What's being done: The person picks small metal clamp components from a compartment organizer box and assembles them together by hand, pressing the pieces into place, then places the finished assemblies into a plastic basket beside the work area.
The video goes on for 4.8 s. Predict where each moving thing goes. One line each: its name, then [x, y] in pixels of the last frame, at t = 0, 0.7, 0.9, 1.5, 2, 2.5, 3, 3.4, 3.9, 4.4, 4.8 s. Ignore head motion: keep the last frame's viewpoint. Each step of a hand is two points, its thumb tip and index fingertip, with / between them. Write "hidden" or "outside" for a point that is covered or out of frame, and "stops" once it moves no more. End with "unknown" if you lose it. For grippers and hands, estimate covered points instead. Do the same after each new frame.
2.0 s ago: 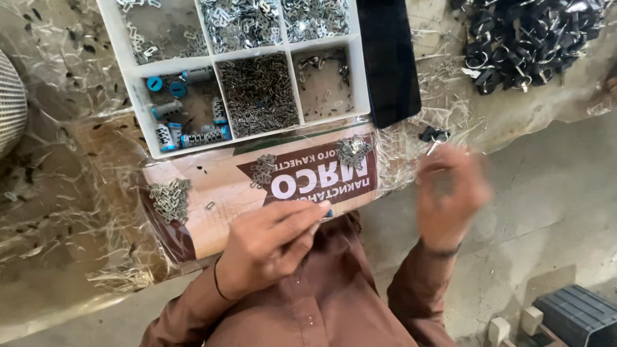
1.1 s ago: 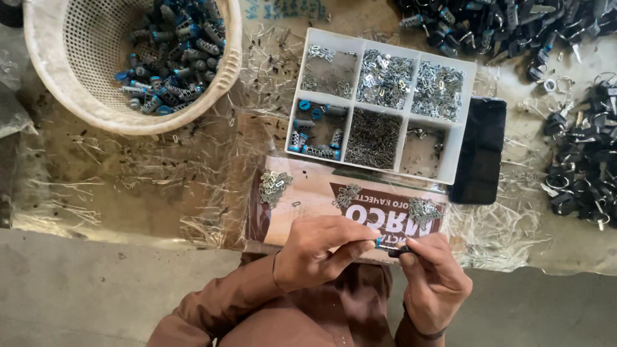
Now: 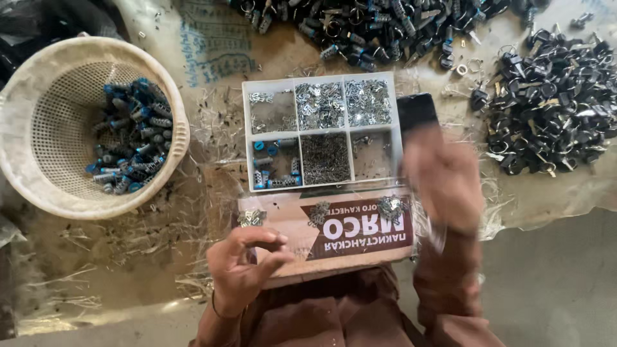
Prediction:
black-headed keys on a ring: [478, 98] [482, 92] [462, 128] [399, 243] [375, 229] stops
grey lock cylinder with blue cap: [263, 161] [263, 161] [263, 161] hidden hidden [347, 220] [301, 157] [307, 138] [306, 136] [305, 139] [310, 136]
left hand: [288, 256]/[271, 237] [289, 231]/[281, 219] [300, 225]/[291, 214] [265, 163]/[267, 164] [292, 202]/[298, 189] [339, 234]/[334, 204] [312, 164]/[297, 137] [309, 151]/[304, 122] [310, 150]/[296, 124] [311, 151]/[303, 126] [312, 151]/[301, 126]
right hand: [432, 180]/[431, 151] [470, 91]/[487, 92] [502, 101]/[497, 99] [386, 248]/[390, 240] [409, 251]/[413, 234] [354, 230]/[360, 217] [342, 156]/[349, 141] [329, 127]/[331, 119] [323, 138]/[323, 137] [323, 148]/[324, 140] [332, 149]/[330, 142]

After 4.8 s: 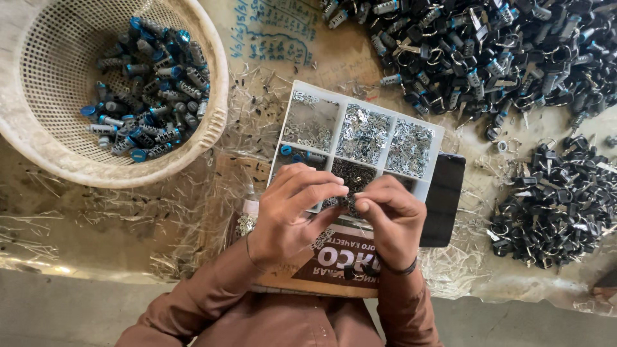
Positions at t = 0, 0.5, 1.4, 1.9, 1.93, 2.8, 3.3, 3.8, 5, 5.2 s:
grey lock cylinder with blue cap: [347, 200] [339, 200] [337, 197] [336, 195] [336, 194] [337, 194] [339, 200] [336, 193] stops
right hand: [355, 203]/[356, 196] [349, 207]/[351, 199] [347, 210]/[350, 202] [352, 174]/[358, 169] [356, 175]/[361, 170] [353, 201]/[360, 192] [359, 193]/[374, 178] [360, 192]/[361, 189] [349, 194]/[351, 187] [363, 175]/[373, 167]

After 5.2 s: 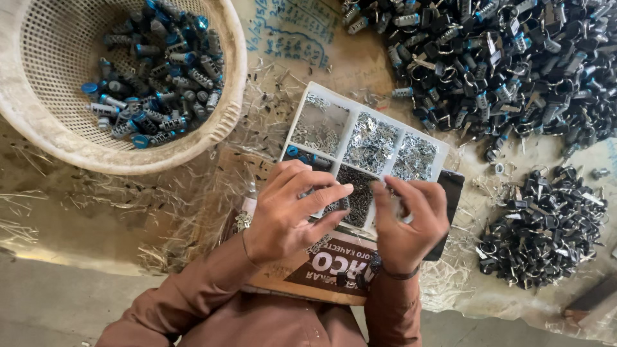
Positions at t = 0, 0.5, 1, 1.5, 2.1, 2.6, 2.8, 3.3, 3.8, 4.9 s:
right hand: [368, 186]/[379, 179] [363, 202]/[366, 204] [354, 202]/[356, 197] [356, 202]/[355, 199] [345, 208]/[352, 202] [359, 187]/[365, 181] [363, 199]/[365, 197] [351, 199]/[354, 194] [352, 190]/[354, 180] [353, 202]/[354, 201]

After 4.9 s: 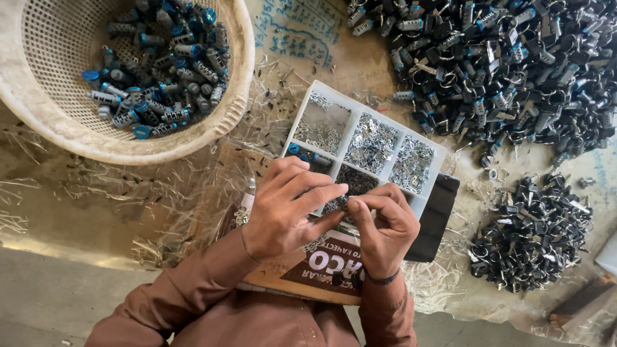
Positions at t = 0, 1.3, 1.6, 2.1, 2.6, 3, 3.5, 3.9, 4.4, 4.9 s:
grey lock cylinder with blue cap: [342, 202] [346, 249] [352, 278] [294, 307] [337, 327] [334, 336] [323, 338] outside [262, 300] [280, 309]
left hand: [340, 212]/[341, 187] [346, 261]/[351, 236] [348, 286]/[358, 264] [298, 319]/[290, 289] [328, 336]/[342, 315] [320, 340]/[338, 323] [313, 342]/[328, 325] outside/[317, 338] [262, 308]/[257, 286] [280, 316]/[280, 295]
right hand: [352, 200]/[354, 199] [353, 246]/[364, 225] [367, 282]/[373, 257] [347, 315]/[378, 304] [354, 322]/[364, 325] [336, 335]/[348, 340] [332, 325]/[335, 330] [316, 335]/[321, 323] [272, 307]/[311, 275] [286, 303]/[306, 286]

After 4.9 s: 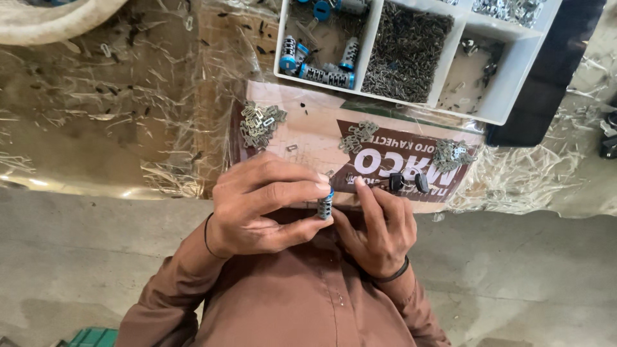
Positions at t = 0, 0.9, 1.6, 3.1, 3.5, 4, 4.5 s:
grey lock cylinder with blue cap: [325, 204] [350, 228] [337, 212] [366, 225] [369, 226] [381, 220] [378, 219]
left hand: [327, 215]/[321, 186] [345, 238]/[350, 212] [330, 226]/[336, 196] [351, 230]/[370, 210] [361, 234]/[374, 209] [372, 228]/[387, 205] [367, 227]/[379, 204]
right hand: [336, 205]/[359, 181] [364, 219]/[382, 221] [343, 204]/[365, 175] [376, 220]/[385, 210] [415, 211]/[431, 211] [391, 211]/[454, 176] [416, 212]/[434, 201]

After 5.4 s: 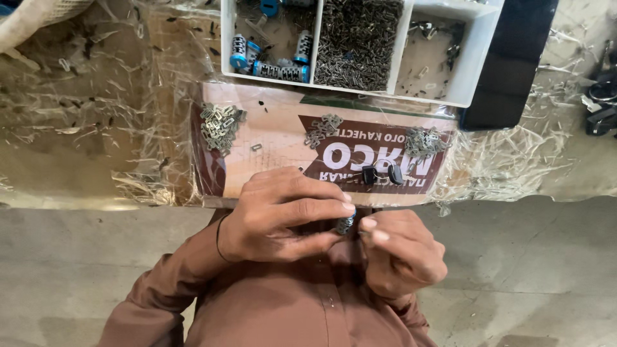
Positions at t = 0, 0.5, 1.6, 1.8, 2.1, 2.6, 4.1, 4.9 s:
grey lock cylinder with blue cap: [344, 224] [344, 221] [288, 210] [309, 216] [315, 221] [323, 226] [340, 224] hidden
left hand: [335, 234]/[345, 208] [334, 225]/[346, 206] [288, 220]/[280, 193] [304, 228]/[305, 202] [309, 235]/[311, 207] [314, 234]/[323, 211] [333, 237]/[341, 209] [334, 237]/[352, 209]
right hand: [371, 224]/[383, 229] [355, 222]/[365, 219] [332, 219]/[337, 216] [348, 213]/[357, 213] [332, 220]/[345, 225] [340, 224]/[351, 213] [355, 229]/[365, 232] [354, 221]/[365, 198]

